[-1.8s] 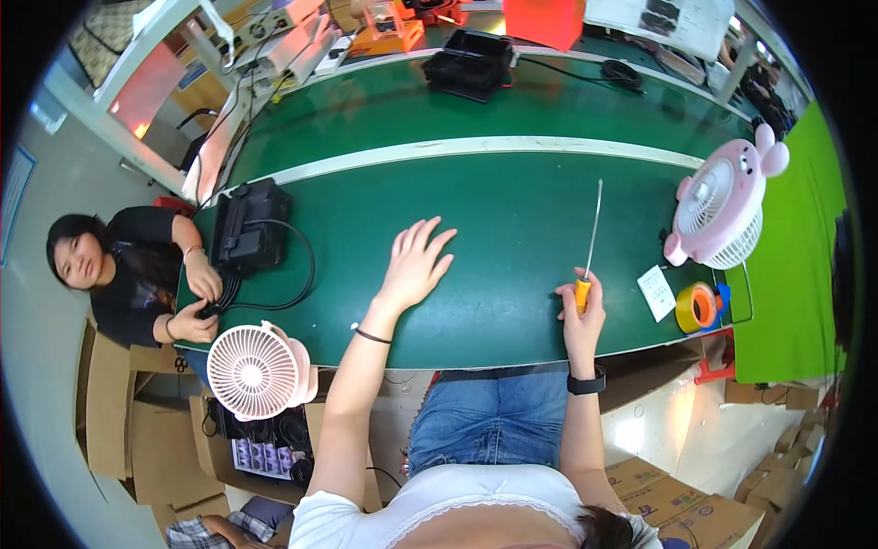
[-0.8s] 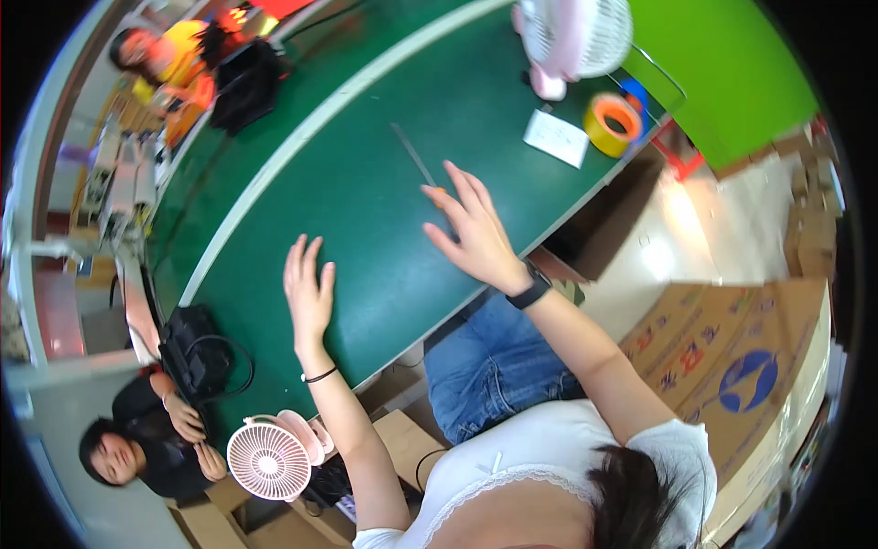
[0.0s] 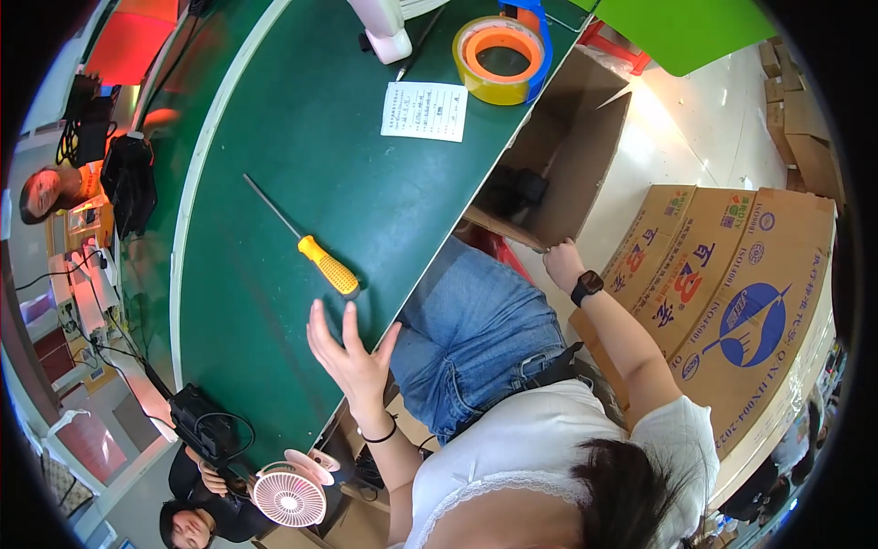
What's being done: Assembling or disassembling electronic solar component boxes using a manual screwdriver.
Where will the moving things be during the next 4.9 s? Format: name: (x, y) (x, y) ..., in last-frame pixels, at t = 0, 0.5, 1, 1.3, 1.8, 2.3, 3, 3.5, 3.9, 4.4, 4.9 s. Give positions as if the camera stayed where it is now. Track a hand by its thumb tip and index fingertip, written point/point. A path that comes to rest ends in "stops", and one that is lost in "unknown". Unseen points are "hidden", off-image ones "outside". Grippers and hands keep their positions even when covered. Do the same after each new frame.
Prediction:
black hinged solar box: (513, 192) (513, 192) (531, 199) (540, 202) (552, 207) (521, 280) (355, 351) (232, 331) (230, 353) (182, 372) (168, 366)
coiled black cable: hidden hidden hidden hidden hidden hidden hidden (399, 333) (379, 391) (357, 457) (297, 435)
left hand: (397, 324)/(348, 302) (390, 327)/(345, 305) (403, 343)/(370, 314) (405, 349)/(373, 312) (410, 338)/(373, 296) (395, 309)/(363, 288) (421, 264)/(403, 221) (255, 364)/(261, 314) (252, 375)/(249, 340) (210, 418)/(215, 395) (208, 420)/(192, 410)
right hand: (552, 263)/(556, 266) (546, 246)/(548, 250) (515, 214)/(510, 220) (524, 199)/(519, 206) (566, 182)/(556, 189) (609, 217)/(597, 214) (550, 410)/(445, 443) (408, 334)/(387, 222) (414, 288)/(395, 285) (285, 374)/(267, 366) (236, 261)/(221, 236)

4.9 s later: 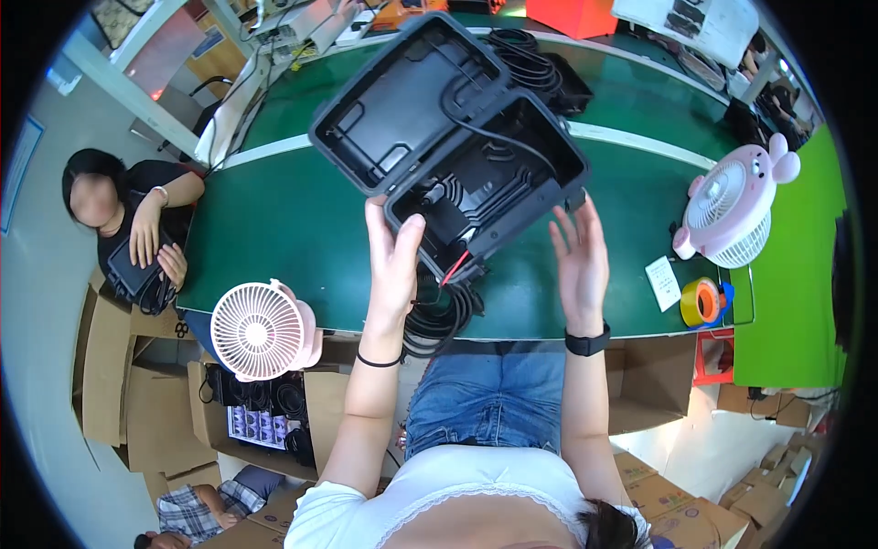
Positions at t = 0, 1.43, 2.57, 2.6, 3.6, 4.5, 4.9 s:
black hinged solar box: (450, 151) (498, 224) (489, 240) stops
coiled black cable: (439, 316) (372, 245) stops
left hand: (417, 211)/(397, 185) (473, 314)/(474, 276) (499, 318)/(495, 274) (499, 320)/(497, 275) (468, 330)/(440, 269) (508, 335)/(498, 283) (523, 335)/(532, 274)
right hand: (594, 219)/(577, 191) (567, 254)/(567, 231) (549, 290)/(560, 256) (549, 290)/(560, 256) (544, 218)/(548, 173) (550, 226)/(554, 189) (549, 223)/(556, 187)

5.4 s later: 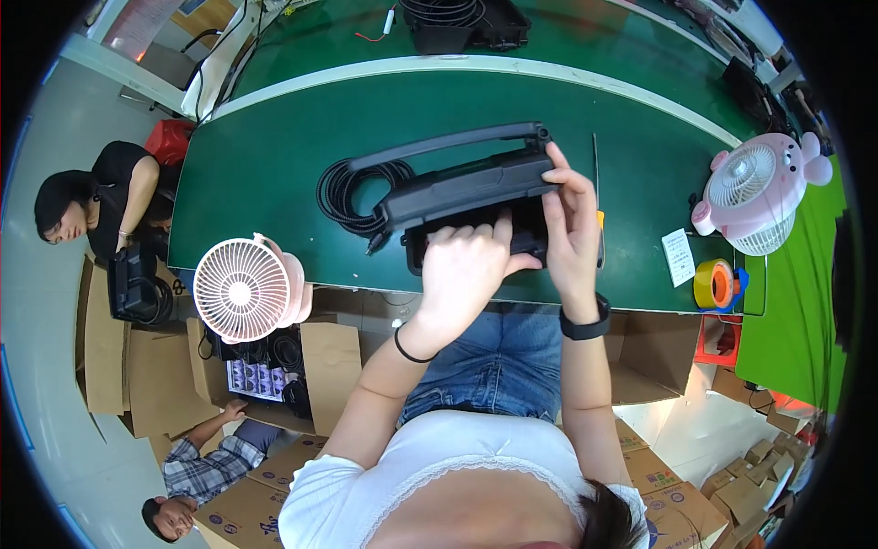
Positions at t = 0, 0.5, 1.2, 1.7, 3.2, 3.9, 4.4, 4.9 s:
black hinged solar box: (469, 199) (474, 194) (472, 195) (472, 195) (484, 186) (490, 182) stops
black hinged solar box: (466, 26) (466, 26) (466, 26) (466, 26) (466, 26) (466, 26) (466, 26) (422, 9)
left hand: (526, 268)/(500, 223) (427, 253)/(431, 240) (431, 242)/(415, 230) (435, 230)/(417, 204) (444, 211)/(405, 155) (443, 214)/(402, 154) (442, 214)/(411, 160) (386, 49)/(389, 16)
right hand: (550, 190)/(548, 170) (539, 179)/(551, 151) (508, 223)/(547, 179) (507, 220)/(546, 178) (538, 199)/(552, 175) (541, 213)/(562, 164) (535, 210)/(561, 167) (527, 217)/(547, 184)

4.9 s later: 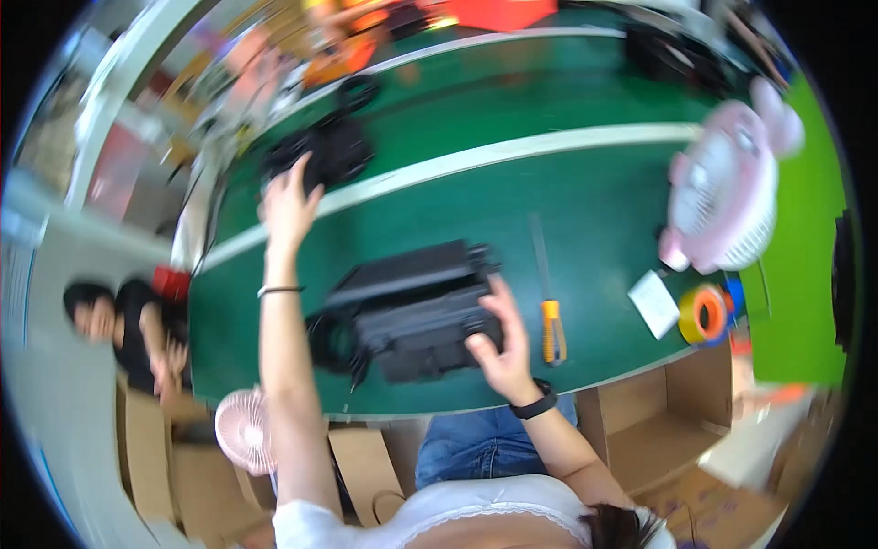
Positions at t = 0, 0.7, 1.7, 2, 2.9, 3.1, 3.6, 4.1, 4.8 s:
yellow-handled screwdriver: (549, 296) (549, 296) (542, 294) (562, 313) (484, 394) (483, 392) (484, 395) (483, 395) (468, 410)
black hinged solar box: (418, 313) (439, 330) (429, 337) (392, 352) (390, 343) stops
black hinged solar box: (322, 154) (381, 169) (411, 219) stops
left hand: (315, 192)/(306, 159) (346, 189)/(345, 177) (449, 330)/(446, 286) (433, 339)/(412, 290) (406, 305)/(393, 280) (406, 303)/(393, 280) (405, 304)/(392, 282) (402, 308)/(390, 289) (387, 296)/(385, 285)
right hand: (467, 338)/(480, 298) (448, 335)/(455, 296) (544, 315)/(552, 290) (575, 333)/(572, 302) (512, 412)/(504, 401) (512, 412)/(504, 400) (508, 417)/(504, 400) (504, 419)/(501, 394) (491, 434)/(488, 407)

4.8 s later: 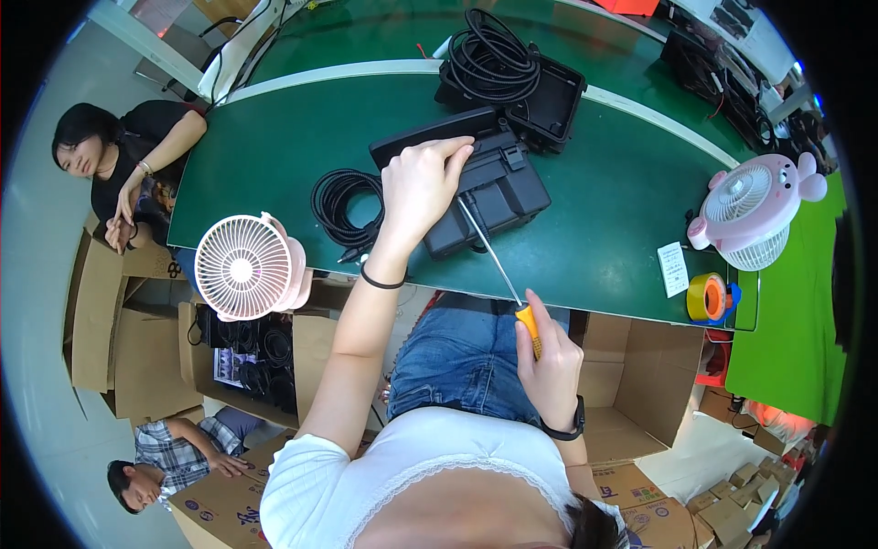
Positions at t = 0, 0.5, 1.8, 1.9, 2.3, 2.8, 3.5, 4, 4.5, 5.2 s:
yellow-handled screwdriver: (512, 288) (505, 292) (622, 227) (629, 226) (619, 206) (622, 215) (620, 219) (625, 229) (637, 237) (625, 228)
black hinged solar box: (466, 181) (468, 181) (490, 252) (493, 256) (427, 217) (302, 112) (294, 69) stops
coiled black cable: (347, 209) (347, 209) (347, 209) (347, 209) (347, 209) (272, 167) (265, 135) stops
black hinged solar box: (514, 96) (514, 96) (514, 96) (514, 96) (514, 96) (514, 96) (522, 94) (582, 127) (564, 141) (535, 169)
coiled black cable: (492, 60) (492, 60) (492, 60) (492, 60) (492, 60) (492, 60) (492, 60) (492, 60) (562, 177) (397, 169)
left hand: (471, 148)/(467, 140) (466, 150)/(463, 144) (477, 326)/(399, 239) (482, 326)/(425, 249) (450, 250)/(379, 204) (328, 117)/(281, 136) (460, 91)/(435, 68) (535, 134)/(527, 69) (535, 231)/(538, 208) (348, 211)/(355, 203)
right hand: (522, 325)/(532, 291) (519, 325)/(513, 297) (578, 249)/(600, 228) (580, 248)/(604, 229) (595, 220)/(603, 207) (599, 229)/(605, 215) (594, 233)/(601, 218) (603, 233)/(607, 221) (612, 236)/(618, 227) (600, 230)/(607, 222)

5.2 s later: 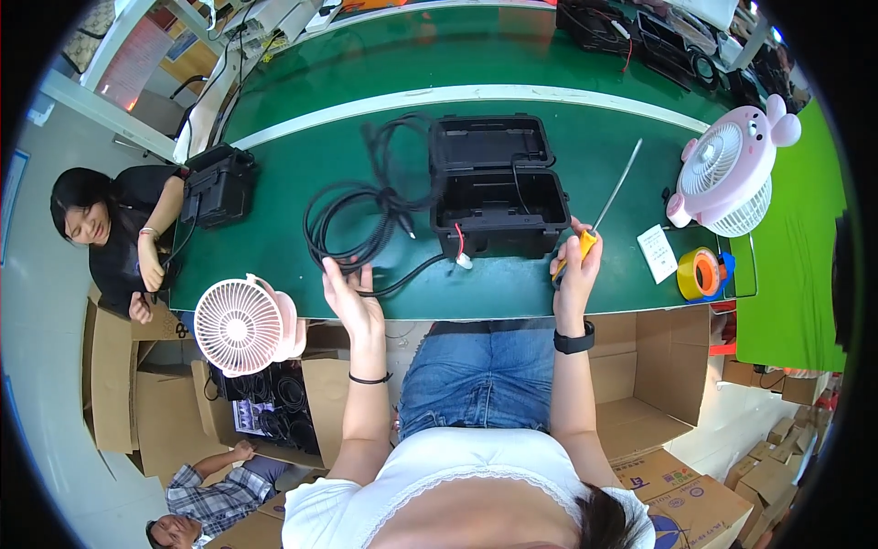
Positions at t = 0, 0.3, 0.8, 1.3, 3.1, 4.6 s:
yellow-handled screwdriver: (598, 224) (602, 200) (603, 237) (596, 193) (608, 176) (617, 186)
black hinged solar box: (497, 185) (497, 185) (497, 202) (489, 186) (492, 234) (482, 207)
left hand: (327, 260)/(332, 250) (349, 277)/(343, 283) (446, 300)/(484, 296) (454, 255)/(446, 251) (470, 309)/(505, 279) (443, 234)/(402, 207)
right hand: (572, 232)/(579, 222) (567, 209)/(581, 201) (558, 261)/(578, 242) (560, 208)/(575, 196) (593, 197)/(583, 186) (560, 203)/(591, 199)

